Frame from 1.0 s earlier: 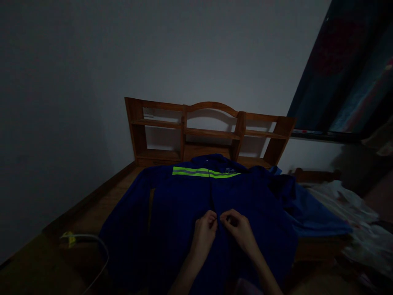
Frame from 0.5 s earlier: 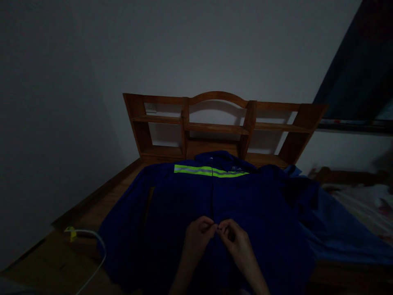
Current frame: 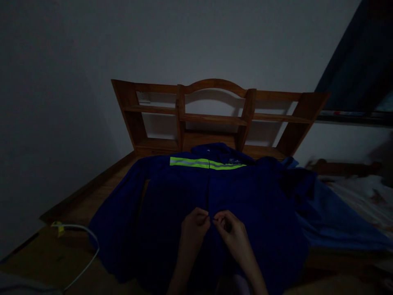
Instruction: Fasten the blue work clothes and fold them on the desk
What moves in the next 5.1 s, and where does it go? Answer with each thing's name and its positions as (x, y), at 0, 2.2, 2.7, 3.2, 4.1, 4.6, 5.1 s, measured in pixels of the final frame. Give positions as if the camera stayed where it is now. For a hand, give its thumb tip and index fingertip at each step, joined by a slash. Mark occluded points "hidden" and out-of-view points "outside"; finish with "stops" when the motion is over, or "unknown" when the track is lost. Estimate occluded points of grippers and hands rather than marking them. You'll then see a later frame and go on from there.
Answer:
dark blue work jacket with reflective stripe: (209, 205) (208, 213) (209, 205) (206, 202) (208, 198) stops
left hand: (209, 219)/(209, 218) (151, 193)/(154, 185) (165, 180)/(161, 168) (205, 211)/(205, 208) (212, 203)/(210, 202) (207, 206)/(208, 206) (206, 207)/(209, 205)
right hand: (217, 220)/(216, 220) (296, 183)/(297, 191) (258, 181)/(260, 167) (225, 216)/(217, 213) (225, 219)/(216, 210) (223, 206)/(216, 199) (215, 207)/(210, 205)

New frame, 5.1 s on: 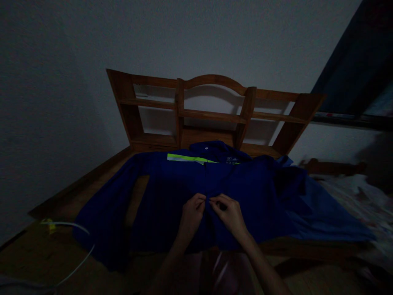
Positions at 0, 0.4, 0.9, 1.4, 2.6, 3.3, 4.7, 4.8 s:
left hand: (205, 203)/(208, 200) (208, 201)/(211, 198) stops

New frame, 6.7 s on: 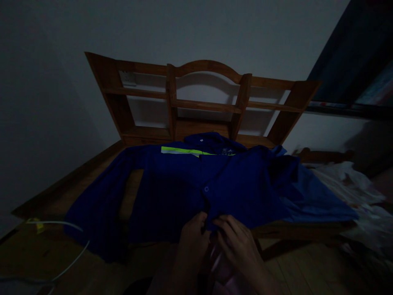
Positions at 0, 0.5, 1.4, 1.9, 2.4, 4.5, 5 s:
dark blue work jacket with reflective stripe: (203, 188) (203, 189) (202, 188) (202, 189) (202, 188) (200, 207) (201, 191)
left hand: (206, 228)/(212, 222) (208, 223)/(212, 221) (208, 219)/(206, 217) (209, 220)/(208, 222) (211, 224)/(206, 218) (199, 239)/(199, 232) (201, 198)/(202, 184)
right hand: (223, 234)/(214, 223) (223, 222)/(219, 222) (217, 230)/(212, 228) (221, 231)/(212, 225) (220, 223)/(219, 227) (314, 194)/(316, 185) unknown

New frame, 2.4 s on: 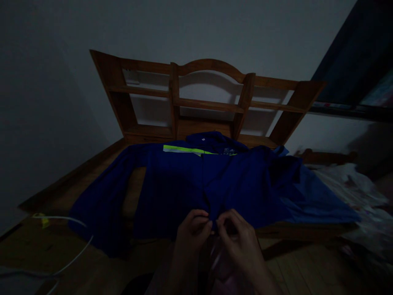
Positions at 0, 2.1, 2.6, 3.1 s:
dark blue work jacket with reflective stripe: (204, 187) (202, 205) (203, 190) (199, 183)
left hand: (213, 222)/(208, 217) (201, 237)/(201, 230) (203, 196)/(203, 183) (202, 195)/(203, 183)
right hand: (222, 222)/(221, 226) (317, 196)/(319, 186) unknown

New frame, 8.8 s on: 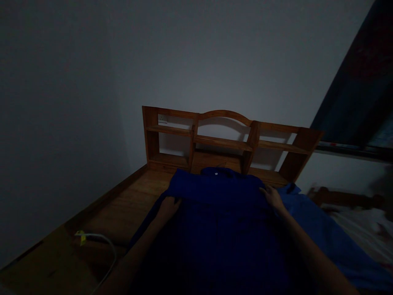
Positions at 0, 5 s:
dark blue work jacket with reflective stripe: (218, 225) (208, 218)
left hand: (181, 197)/(180, 196) (134, 217)/(132, 219)
right hand: (261, 186)/(260, 185) (261, 196)/(262, 192)

